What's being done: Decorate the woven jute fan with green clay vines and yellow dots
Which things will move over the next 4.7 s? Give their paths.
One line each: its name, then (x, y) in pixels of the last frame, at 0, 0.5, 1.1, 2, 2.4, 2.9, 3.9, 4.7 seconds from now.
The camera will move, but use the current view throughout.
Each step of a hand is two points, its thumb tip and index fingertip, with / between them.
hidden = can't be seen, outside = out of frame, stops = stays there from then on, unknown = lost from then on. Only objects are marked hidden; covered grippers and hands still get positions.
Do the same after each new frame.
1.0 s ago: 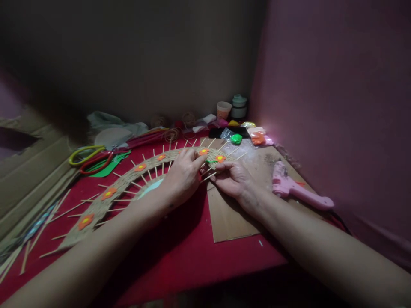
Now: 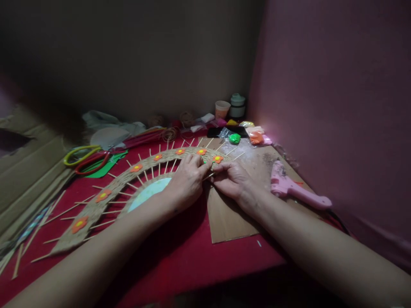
thin green clay vine: (205, 159) (205, 160) (205, 160) (207, 161) (206, 161) (206, 161) (207, 164) (209, 168)
left hand: (204, 172)/(211, 169) (206, 172)/(213, 166) (198, 171)/(207, 165) (202, 174)/(202, 171) (201, 173)/(209, 164) (185, 174)/(197, 161) (197, 173)/(201, 161) (180, 156)/(189, 151)

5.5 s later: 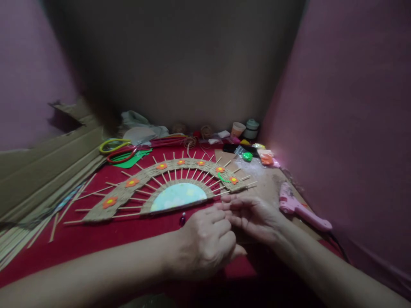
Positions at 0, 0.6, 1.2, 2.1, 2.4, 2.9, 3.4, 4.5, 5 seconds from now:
plastic packet of green clay: (246, 156) (246, 156) (246, 156) (238, 147) (218, 168) (216, 179) (215, 183) (210, 183) (210, 186)
left hand: (248, 248)/(227, 251) (229, 253)/(232, 250) (235, 250)/(229, 252) (230, 242)/(235, 243) (203, 177)/(208, 178) (204, 179)/(207, 172) (205, 179)/(205, 181) (201, 179)/(199, 190) (203, 185)/(210, 185)
right hand: (231, 206)/(224, 197) (228, 166)/(223, 170) (220, 179)/(217, 184) (234, 150)/(235, 147) (218, 171)/(213, 161) (217, 180)/(207, 174) (217, 185)/(205, 178) (210, 190)/(210, 172) (205, 193)/(211, 173)

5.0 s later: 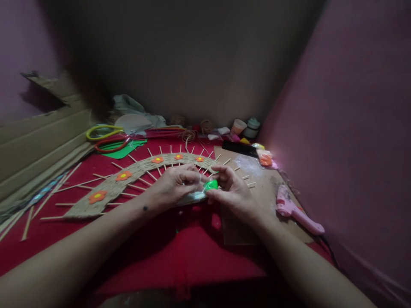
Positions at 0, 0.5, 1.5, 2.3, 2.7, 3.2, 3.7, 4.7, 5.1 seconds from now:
plastic packet of green clay: (210, 185) (208, 186) (204, 197) (206, 200) (204, 202) (210, 198) (214, 189) (212, 185) (212, 186)
small lump of green clay: hidden hidden hidden hidden hidden hidden (185, 163) (184, 170) (182, 176)
left hand: (204, 184)/(211, 184) (204, 186)/(208, 190) (202, 203)/(203, 206) (206, 206)/(208, 208) (205, 208)/(203, 212) (210, 203)/(209, 208) (186, 166)/(189, 167) (184, 171)/(188, 168) (186, 177)/(191, 171)
right hand: (207, 193)/(212, 172) (207, 193)/(211, 174) (203, 211)/(200, 184) (203, 211)/(197, 180) (205, 216)/(198, 180) (205, 202)/(202, 176) (210, 199)/(204, 176) (212, 195)/(206, 177) (212, 194)/(207, 177)

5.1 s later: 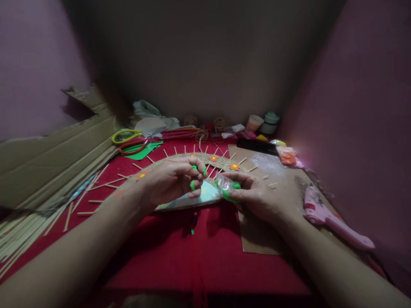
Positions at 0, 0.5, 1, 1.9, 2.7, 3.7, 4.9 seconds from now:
small lump of green clay: (195, 175) (196, 181) (199, 173) hidden hidden hidden (196, 160)
left hand: (200, 177)/(204, 171) (205, 167)/(203, 170) (200, 163)/(206, 161) (196, 161)/(199, 159) (197, 164)/(201, 159) (198, 160)/(203, 160) (198, 157)/(197, 156)

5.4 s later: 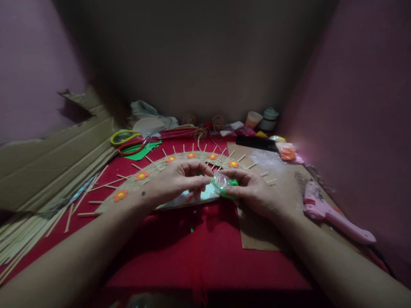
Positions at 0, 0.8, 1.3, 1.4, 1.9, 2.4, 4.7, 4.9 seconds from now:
plastic packet of green clay: (224, 183) (220, 188) (223, 191) (223, 192) (252, 151) hidden (261, 150) (261, 150)
small lump of green clay: (198, 170) (206, 185) (206, 188) (207, 190) (206, 180) (205, 173) hidden (209, 205)
left hand: (211, 181)/(213, 179) (213, 194)/(220, 193) (214, 194)/(217, 195) (214, 197)/(217, 197) (205, 182)/(204, 178) (207, 182)/(207, 172) (218, 211)/(220, 214) (220, 196)/(222, 205)
right hand: (223, 192)/(218, 174) (221, 193)/(215, 182) (216, 202)/(211, 185) (216, 205)/(211, 187) (251, 158)/(246, 149) (251, 144)/(243, 137) unknown

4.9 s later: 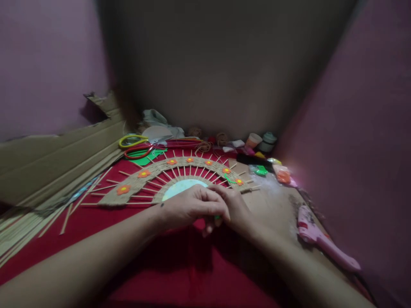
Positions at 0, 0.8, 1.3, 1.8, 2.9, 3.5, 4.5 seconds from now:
left hand: (228, 210)/(229, 219) (252, 249)/(251, 201) (256, 273)/(259, 210) (236, 218)/(236, 198) (234, 220)/(237, 205) (233, 220)/(237, 207) (273, 245)/(259, 204)
right hand: (208, 201)/(205, 198) (245, 183)/(221, 184) (251, 189)/(234, 189) (265, 215)/(260, 207) (248, 226)/(251, 201) (245, 228)/(250, 200) (254, 230)/(256, 204)

